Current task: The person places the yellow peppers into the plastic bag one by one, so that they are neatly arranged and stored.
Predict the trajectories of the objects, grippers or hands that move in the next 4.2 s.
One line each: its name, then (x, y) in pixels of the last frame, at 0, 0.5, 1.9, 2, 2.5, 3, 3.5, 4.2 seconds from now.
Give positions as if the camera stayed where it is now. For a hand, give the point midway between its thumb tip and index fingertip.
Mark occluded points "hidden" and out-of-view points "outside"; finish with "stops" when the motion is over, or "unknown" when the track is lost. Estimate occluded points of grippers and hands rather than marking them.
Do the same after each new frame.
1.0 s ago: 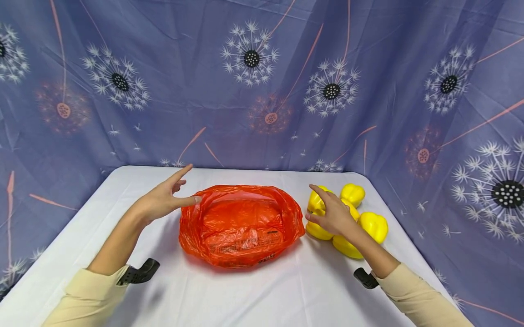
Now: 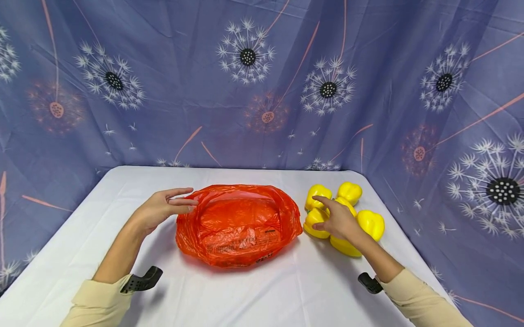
yellow bell pepper: (317, 223) (317, 223) (316, 223) (316, 223) (317, 210) (313, 201) (299, 194) (272, 196)
right hand: (314, 213) (317, 220) (315, 221) (315, 220) (317, 207) (313, 195) (298, 189) (270, 191)

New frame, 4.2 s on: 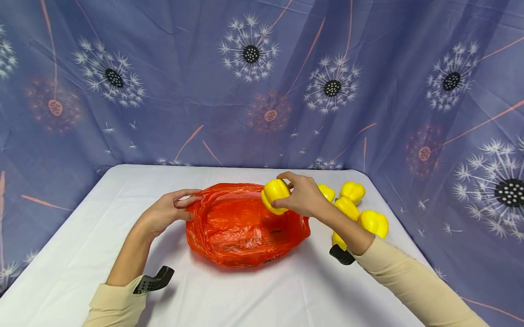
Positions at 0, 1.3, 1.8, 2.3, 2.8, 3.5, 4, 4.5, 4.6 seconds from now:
yellow bell pepper: (277, 196) (239, 213) (235, 213) (230, 211) stops
right hand: (274, 192) (236, 209) (230, 211) (227, 209) (224, 209) (222, 208) (225, 210) (229, 208) (229, 208)

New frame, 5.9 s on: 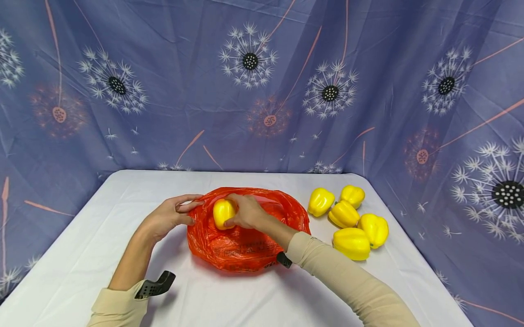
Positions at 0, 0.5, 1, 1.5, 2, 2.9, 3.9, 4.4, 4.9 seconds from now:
right hand: (223, 212) (226, 211) (253, 208) (279, 203) (302, 204) (335, 219) (347, 237) stops

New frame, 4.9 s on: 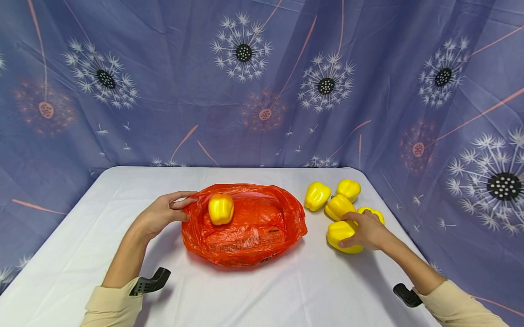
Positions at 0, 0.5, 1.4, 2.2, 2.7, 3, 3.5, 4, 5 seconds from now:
yellow bell pepper: (345, 236) (338, 233) (326, 228) (325, 229) (324, 228) (323, 229) (322, 228) (323, 226) (323, 202)
right hand: (343, 235) (338, 231) (328, 230) (327, 227) (325, 228) (328, 229) (326, 232) (326, 229) (325, 204)

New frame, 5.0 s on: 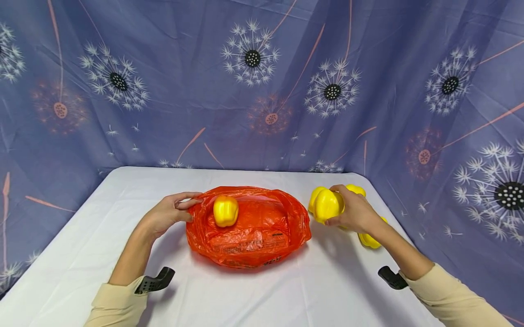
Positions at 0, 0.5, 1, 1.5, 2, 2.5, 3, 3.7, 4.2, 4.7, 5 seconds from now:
yellow bell pepper: (328, 206) (317, 201) (302, 201) (281, 210) (266, 217) (256, 215) (251, 214) (250, 211) stops
right hand: (330, 208) (318, 202) (302, 203) (281, 212) (263, 218) (255, 214) (250, 214) (249, 211) stops

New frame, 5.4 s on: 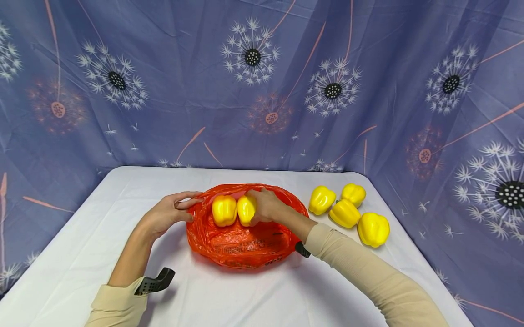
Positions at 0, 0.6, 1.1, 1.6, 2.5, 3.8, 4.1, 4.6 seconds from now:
right hand: (246, 211) (246, 210) (252, 209) (267, 213) (305, 201) (357, 211) (362, 215) (368, 223)

